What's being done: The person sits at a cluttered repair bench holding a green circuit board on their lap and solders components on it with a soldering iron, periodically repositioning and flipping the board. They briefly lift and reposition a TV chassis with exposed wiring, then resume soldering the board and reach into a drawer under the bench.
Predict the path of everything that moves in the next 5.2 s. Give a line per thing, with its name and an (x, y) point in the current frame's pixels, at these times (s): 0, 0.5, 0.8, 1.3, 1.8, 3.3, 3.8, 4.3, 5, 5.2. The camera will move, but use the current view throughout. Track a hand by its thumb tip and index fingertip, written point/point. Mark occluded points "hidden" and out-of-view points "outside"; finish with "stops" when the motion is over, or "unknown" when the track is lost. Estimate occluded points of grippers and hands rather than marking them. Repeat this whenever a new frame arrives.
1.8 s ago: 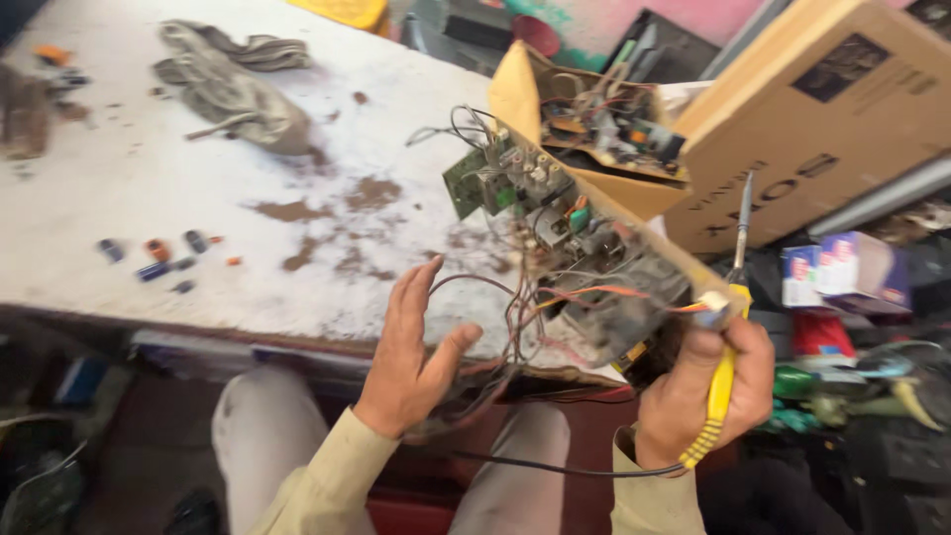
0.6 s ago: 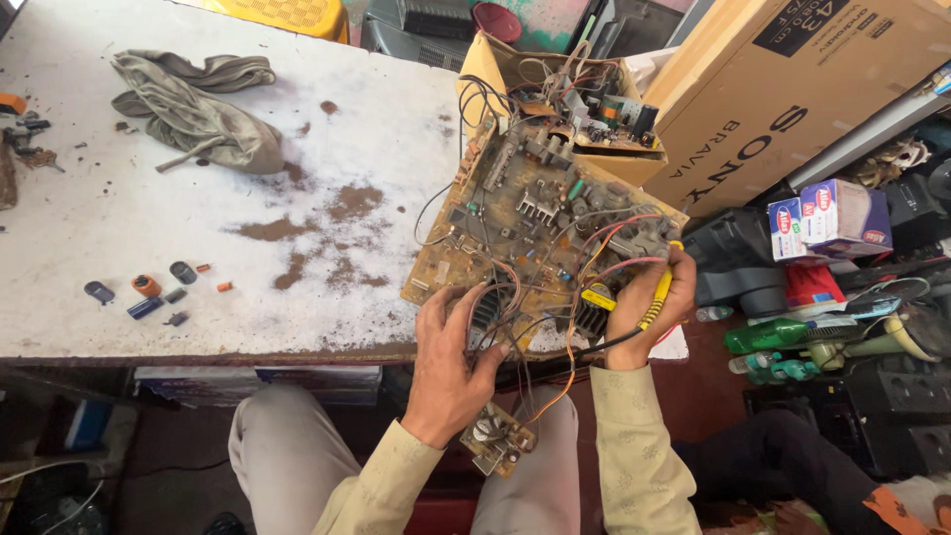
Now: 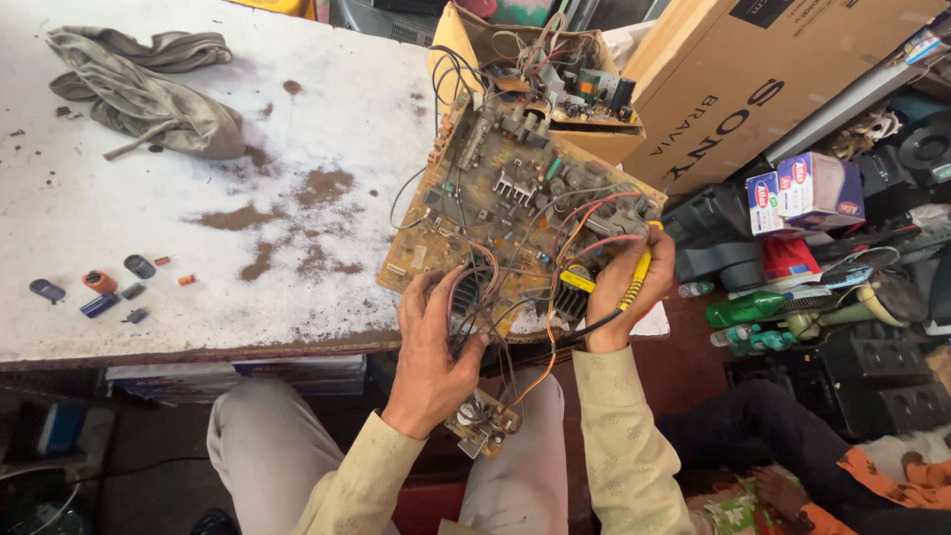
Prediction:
green TV circuit board: (517, 220) (517, 213) (526, 212) (579, 206) (512, 283) (543, 329) (552, 260) (564, 180) (539, 212) (523, 209)
yellow soldering iron: (646, 256) (646, 252) (656, 252) (738, 259) (571, 343) (658, 367) (731, 391) (728, 399) (653, 352) (675, 344)
left hand: (480, 339)/(456, 270) (489, 332)/(456, 268) (500, 329)/(461, 267) (549, 280)/(519, 225) (498, 343)/(476, 279) (487, 359)/(483, 339) unknown
right hand: (641, 230)/(631, 238) (643, 229)/(634, 231) (653, 232)/(644, 232) (685, 259)/(707, 255) (518, 375)/(550, 359) (683, 376)/(667, 369) (750, 390)/(732, 387) (754, 408)/(730, 404) (680, 360)/(664, 349) (696, 347)/(678, 335)

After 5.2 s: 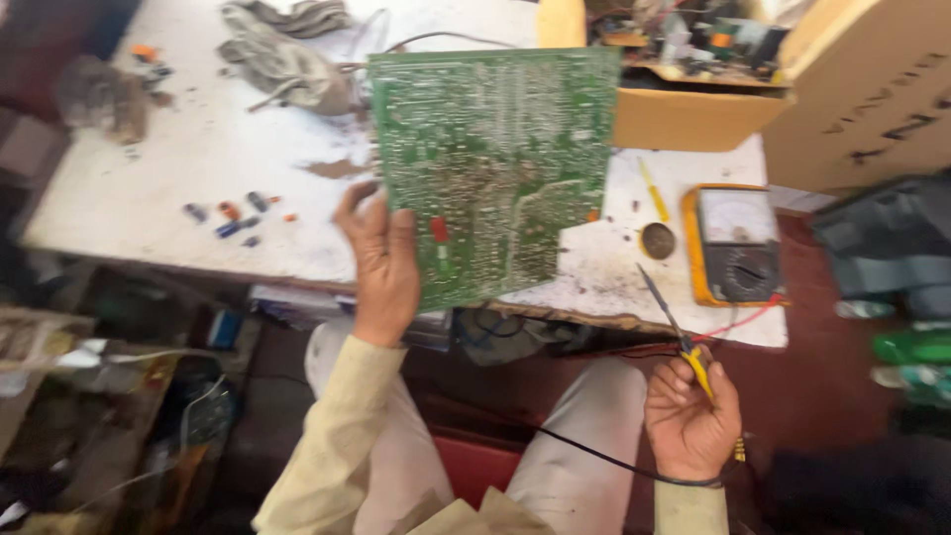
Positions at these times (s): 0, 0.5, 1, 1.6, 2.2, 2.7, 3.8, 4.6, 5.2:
green TV circuit board: (490, 171) (458, 148) (496, 144) (512, 145) (511, 139) (510, 133) (506, 131) (494, 141) (492, 133)
yellow soldering iron: (694, 358) (734, 300) (738, 265) (580, 236) (568, 224) (566, 221) (560, 227) (627, 281) (701, 358)
left hand: (402, 213)/(400, 189) (385, 197)/(398, 179) (405, 185)/(407, 163) (418, 174)/(433, 153) (415, 171)/(431, 149) (412, 166)/(432, 145) (410, 172)/(429, 149) (402, 181)/(406, 159) (415, 198)/(415, 165)
right hand: (721, 367)/(701, 348) (739, 283)/(728, 288) (748, 256)/(737, 261) (601, 239)/(587, 224) (592, 222)/(571, 211) (591, 215)/(567, 204) (588, 224)/(568, 217) (655, 288)/(635, 275) (723, 359)/(704, 343)

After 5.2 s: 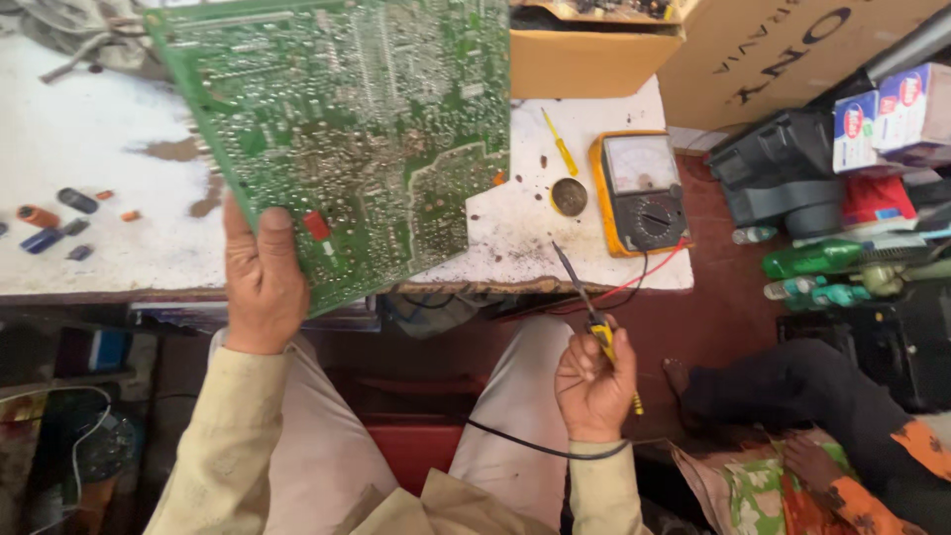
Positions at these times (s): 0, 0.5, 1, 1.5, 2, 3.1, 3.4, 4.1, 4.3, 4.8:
green TV circuit board: (357, 134) (395, 132) (389, 124) (388, 124) (392, 125) (370, 131) (365, 138) (406, 128) stops
yellow soldering iron: (602, 333) (474, 232) (464, 222) (462, 221) (469, 225) (587, 312) (602, 335) (482, 230) stops
left hand: (274, 220)/(271, 178) (290, 192)/(293, 147) (283, 186)/(291, 143) (285, 187)/(289, 139) (287, 188)/(292, 142) (278, 208)/(277, 168) (280, 217)/(288, 174) (295, 190)/(303, 146) stops
right hand: (621, 331)/(604, 319) (501, 232)/(483, 220) (491, 218)/(471, 208) (491, 217)/(469, 208) (497, 222)/(475, 216) (608, 308)/(588, 297) (626, 337)/(608, 324) (512, 228)/(492, 220) stops

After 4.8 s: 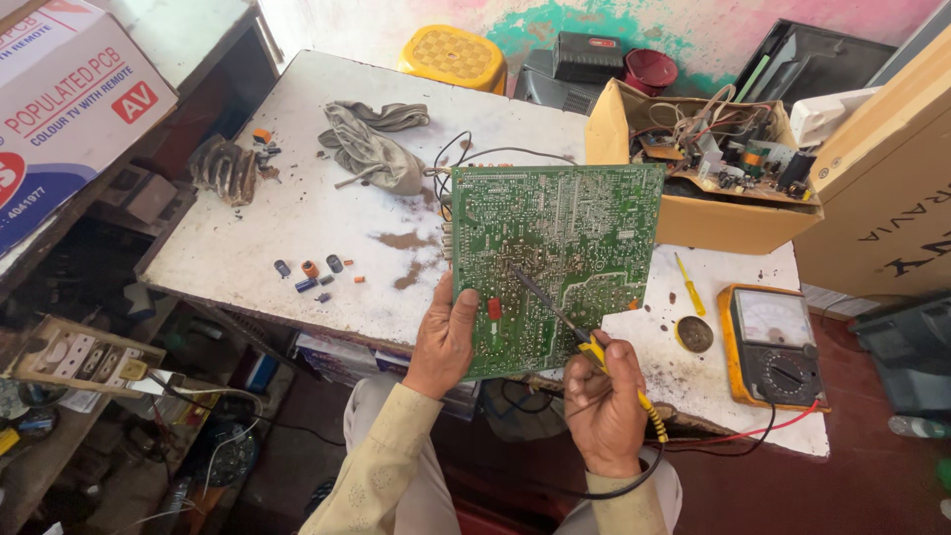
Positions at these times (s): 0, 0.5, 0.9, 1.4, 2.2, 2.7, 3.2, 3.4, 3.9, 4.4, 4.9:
green TV circuit board: (551, 265) (552, 265) (553, 264) (531, 269) (522, 268) (534, 262) (565, 263) (560, 260) stops
yellow soldering iron: (593, 349) (594, 350) (585, 355) (690, 452) (777, 436) (778, 411) (614, 345) (607, 346) (602, 348) stops
left hand: (470, 294)/(479, 263) (471, 295)/(477, 261) (472, 294)/(478, 262) (459, 304)/(458, 278) (461, 307)/(471, 275) (461, 314)/(465, 281) (479, 289)/(486, 258) stops
right hand: (620, 350)/(602, 340) (621, 352)/(601, 341) (609, 357)/(593, 346) (717, 458)/(697, 445) (781, 418)/(768, 426) (776, 391)/(767, 400) (640, 347)/(623, 340) (635, 347)/(616, 340) (631, 347)/(612, 338) (622, 355)/(605, 348) (622, 354)/(604, 347)

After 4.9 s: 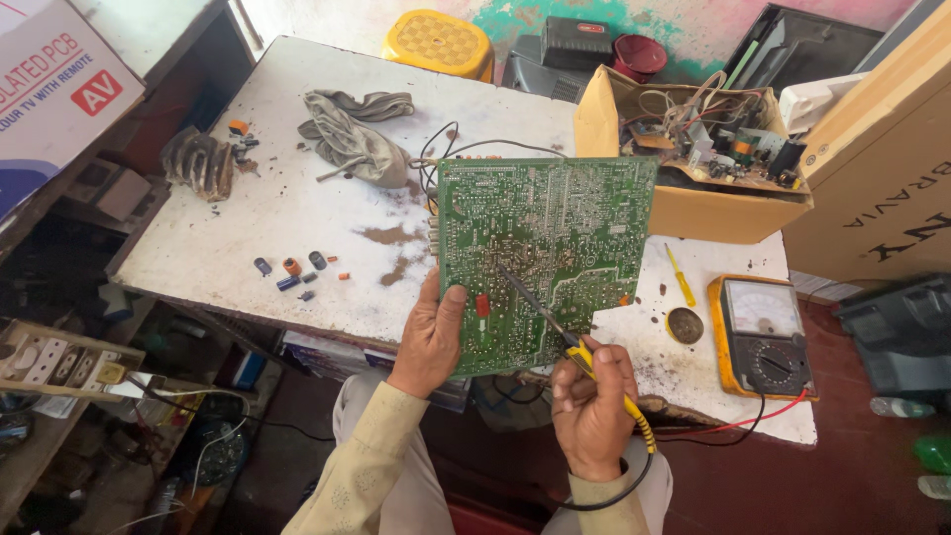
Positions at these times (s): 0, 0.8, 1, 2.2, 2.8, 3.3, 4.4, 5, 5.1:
green TV circuit board: (542, 260) (516, 263) (529, 263) (543, 265) (543, 268) (513, 269) (540, 259) stops
yellow soldering iron: (581, 352) (706, 481) (663, 445) (582, 362) (580, 375) (709, 482) (754, 401) (590, 351) (589, 350)
left hand: (457, 290)/(466, 259) (446, 309)/(454, 280) (451, 301)/(448, 274) (457, 296)/(470, 267) (458, 298)/(472, 272) (442, 308)/(452, 278) (453, 297)/(457, 268) (461, 287)/(475, 264) (460, 289)/(474, 265)
right hand: (607, 354)/(589, 347) (733, 493)/(713, 474) (691, 449)/(671, 433) (609, 360)/(590, 350) (604, 381)/(591, 372) (739, 494)/(718, 476) (760, 391)/(743, 399) (617, 350)/(599, 345) (617, 350)/(598, 344)

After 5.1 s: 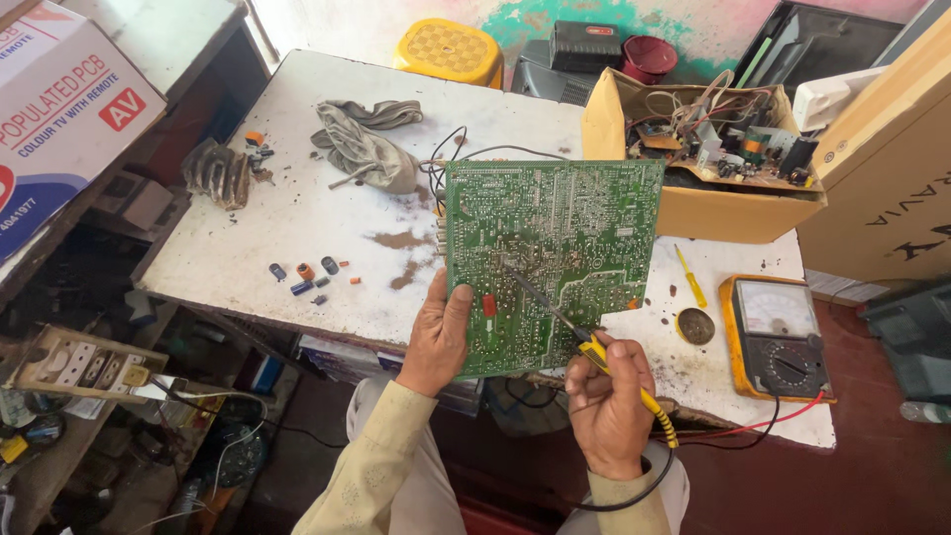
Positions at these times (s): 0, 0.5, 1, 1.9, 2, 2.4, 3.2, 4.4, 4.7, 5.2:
yellow soldering iron: (593, 349) (592, 348) (581, 374) (600, 360) (598, 356) (590, 353) (588, 350) (718, 450) (624, 359) (592, 344)
left hand: (464, 289)/(478, 266) (464, 289)/(478, 264) (464, 292)/(477, 267) (465, 295)/(479, 270) (464, 294)/(477, 268) (463, 291)/(476, 266) (462, 291)/(478, 268) (459, 314)/(462, 275) (465, 292)/(475, 267) (462, 288)/(477, 264)
right hand: (621, 349)/(602, 343) (621, 346)/(599, 339) (597, 380)/(590, 367) (630, 363)/(611, 355) (625, 356)/(608, 348) (616, 351)/(599, 341) (616, 349)/(597, 340) (748, 458)/(722, 440) (657, 362)/(634, 353) (617, 343)/(599, 335)

